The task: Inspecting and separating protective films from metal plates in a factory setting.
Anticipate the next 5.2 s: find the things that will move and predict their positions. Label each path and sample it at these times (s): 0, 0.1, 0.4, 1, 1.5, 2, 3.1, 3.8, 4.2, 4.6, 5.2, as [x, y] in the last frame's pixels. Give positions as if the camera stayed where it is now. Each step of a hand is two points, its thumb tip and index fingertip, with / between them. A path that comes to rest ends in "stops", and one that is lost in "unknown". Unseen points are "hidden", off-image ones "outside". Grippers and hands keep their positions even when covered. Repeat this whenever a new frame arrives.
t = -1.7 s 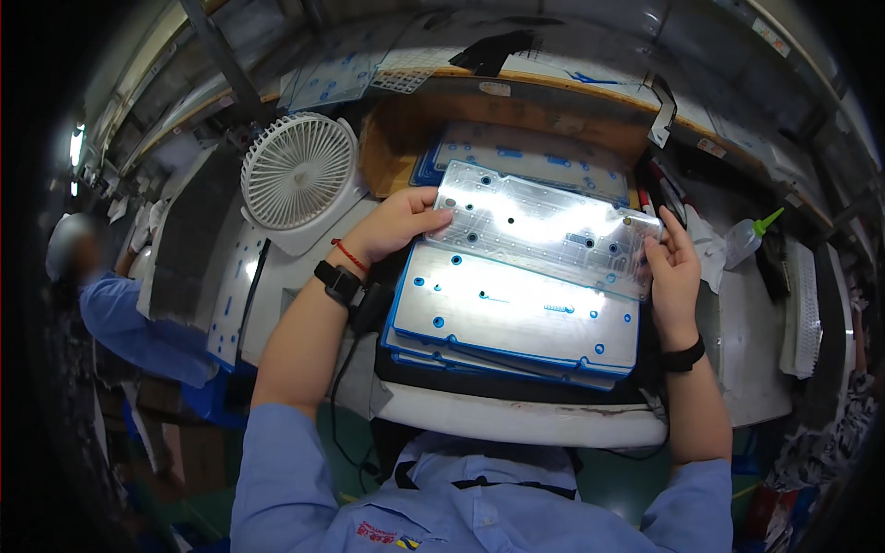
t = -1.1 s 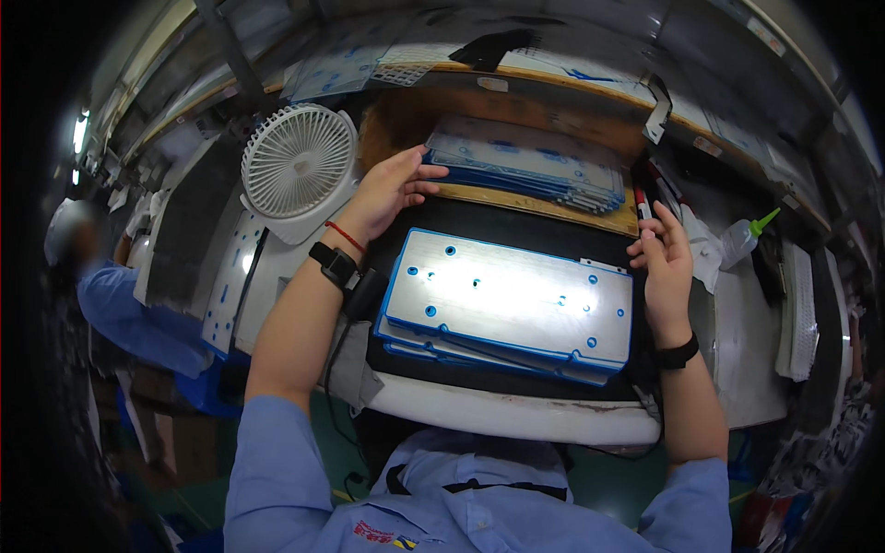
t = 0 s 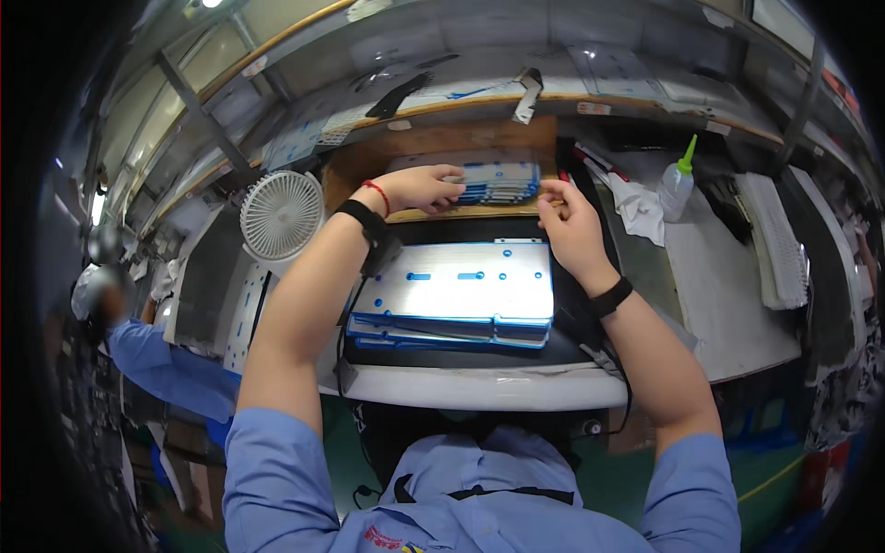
clear plastic sheet with holes: [454, 281] [454, 281] [454, 281] [454, 281] [454, 281] [454, 281] [454, 281] [454, 281] [454, 281] [451, 280] [464, 250]
left hand: [462, 190]/[461, 180] [461, 189]/[458, 174] [421, 279]/[441, 275] [451, 434]/[446, 419] [453, 424]/[451, 409] [467, 420]/[466, 405] [488, 420]/[492, 402] [496, 417]/[501, 395] [458, 432]/[469, 409] [329, 347]/[389, 334] [383, 208]/[405, 209]
right hand: [544, 205]/[544, 188] [542, 203]/[542, 186] [542, 206]/[543, 188] [541, 207]/[539, 194] [542, 205]/[540, 194] [540, 208]/[538, 198] [538, 211]/[534, 202] [535, 217]/[531, 209] [524, 239]/[520, 226] [519, 264]/[525, 245] [540, 233]/[542, 225]

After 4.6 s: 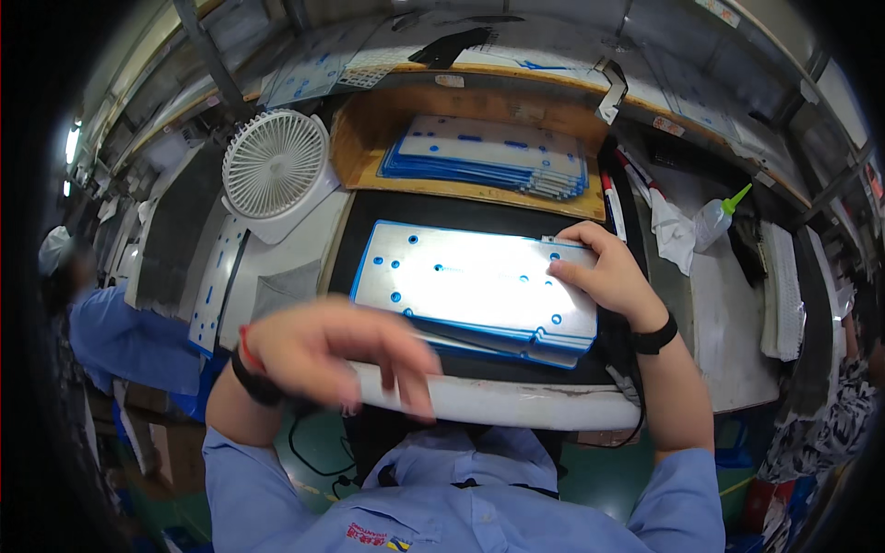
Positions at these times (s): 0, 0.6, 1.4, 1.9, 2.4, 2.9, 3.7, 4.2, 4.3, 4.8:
clear plastic sheet with holes: [476, 279] [496, 247] [497, 255] [492, 245] [503, 230] [504, 186] [506, 224] [508, 215] [509, 209] [498, 150]
left hand: [355, 391]/[429, 368] [401, 178]/[425, 182] [400, 191]/[418, 183] [396, 180]/[419, 176] [408, 193]/[422, 191] [391, 175]/[401, 170] [408, 199]/[421, 198] [401, 184]/[414, 186] [406, 188]/[419, 193] [388, 162]/[397, 150]
right hand: [555, 272]/[560, 250] [581, 242]/[581, 231] [587, 241]/[585, 228] [593, 229]/[591, 223] [609, 217]/[601, 212] [612, 221]/[605, 221] [610, 221]/[623, 194] [608, 224]/[619, 200] [611, 223]/[620, 201] [620, 218]/[621, 198]

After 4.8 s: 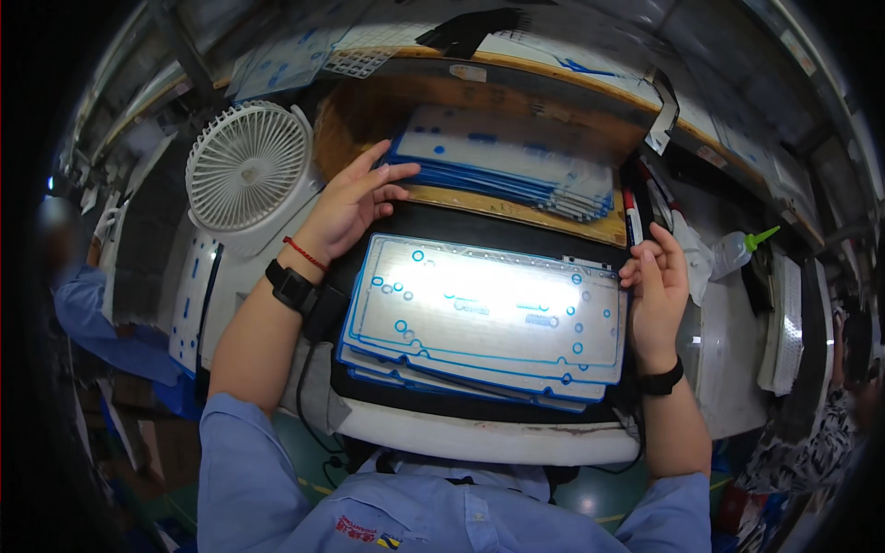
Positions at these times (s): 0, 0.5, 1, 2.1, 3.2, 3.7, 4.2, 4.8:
clear plastic sheet with holes: [494, 304] [494, 304] [507, 301] [500, 309] [500, 309] [500, 309] [494, 307] [512, 279]
left hand: [384, 164]/[394, 147] [365, 144]/[385, 116] [495, 198]/[516, 156] unknown
right hand: [647, 253]/[649, 227] [603, 252]/[600, 237] [589, 266]/[583, 253] [595, 254]/[589, 250] [658, 269]/[662, 253] [623, 278]/[623, 253] [604, 291]/[608, 272] [641, 226]/[635, 224]

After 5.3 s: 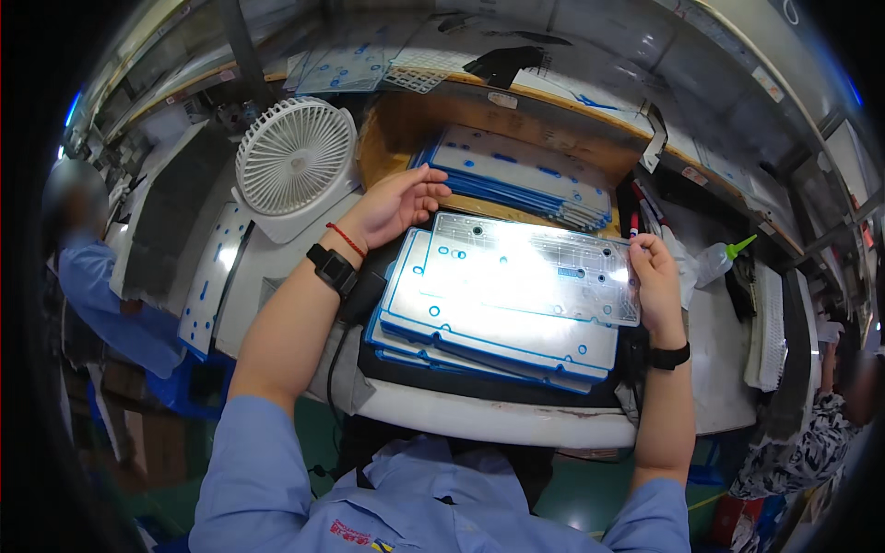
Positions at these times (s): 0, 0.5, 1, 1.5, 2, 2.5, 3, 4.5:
clear plastic sheet with holes: [534, 268] [531, 242] [530, 203] [536, 198] [534, 225] [537, 220] [534, 163] [534, 163]
clear plastic sheet with holes: [495, 315] [495, 315] [495, 315] [495, 315] [495, 315] [495, 315] [495, 315] [533, 244]
left hand: [420, 165]/[444, 179] [447, 202]/[458, 209] [435, 183]/[447, 182] [428, 178]/[438, 183] [426, 174]/[442, 175] [440, 190]/[445, 197] [426, 171]/[427, 156] [443, 190]/[460, 197]

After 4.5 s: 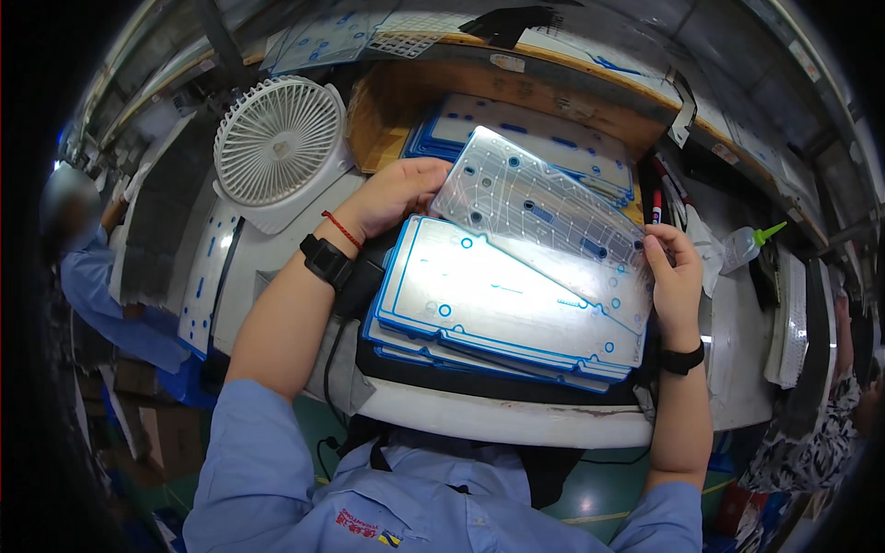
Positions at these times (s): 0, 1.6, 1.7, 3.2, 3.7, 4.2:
clear plastic sheet with holes: [545, 225] [546, 201] [547, 201] [534, 136] stops
clear plastic sheet with holes: [509, 297] [509, 297] [509, 297] [526, 284] [533, 261] [551, 224]
left hand: [441, 167]/[462, 175] [438, 167]/[454, 175] [436, 165]/[451, 173] [424, 149]/[443, 140] [427, 154]/[456, 154] [440, 175]/[454, 168]
right hand: [646, 241]/[644, 230] [654, 239]/[663, 209] [653, 239]/[662, 209] [625, 257]/[625, 243] [638, 245]/[636, 235] [661, 233]/[654, 221]

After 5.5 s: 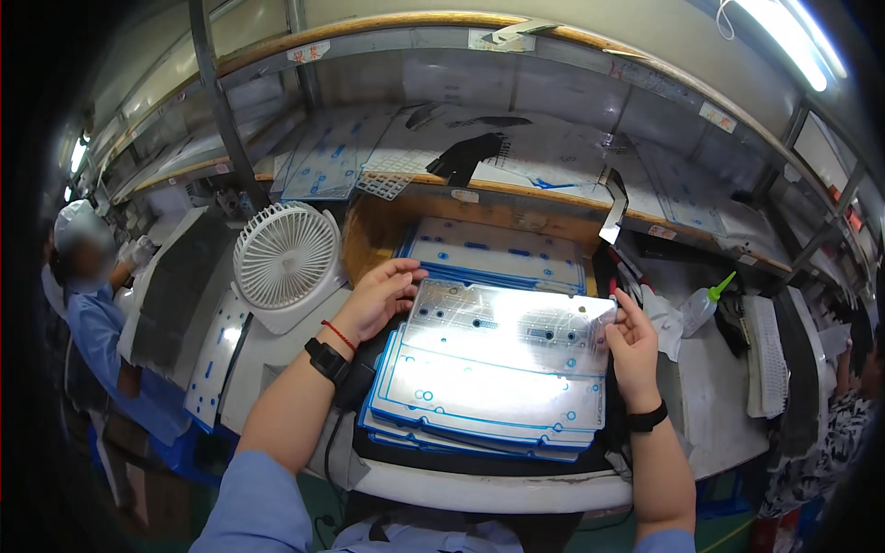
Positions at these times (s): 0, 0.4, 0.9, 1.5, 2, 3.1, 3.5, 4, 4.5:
clear plastic sheet with holes: [507, 326] [506, 331] [505, 326] [518, 308] [515, 307] [495, 254] [495, 254] [495, 254] hidden
clear plastic sheet with holes: [489, 391] [489, 391] [489, 391] [489, 391] [489, 391] [491, 376] [498, 370] [510, 332] [499, 280]
left hand: [410, 276]/[420, 269] [409, 278]/[417, 269] [407, 281]/[412, 268] [418, 289]/[429, 291] [415, 285]/[423, 297] [407, 265]/[414, 248] [409, 269]/[427, 263] [424, 294]/[434, 292] [408, 273]/[417, 271]
right hand: [609, 327]/[615, 292] [602, 329]/[608, 301] [598, 331]/[606, 307] [611, 320]/[621, 299] [612, 320]/[620, 297] [576, 358]/[575, 348] [586, 342]/[584, 333] [604, 317]/[600, 308] [597, 321]/[600, 305]

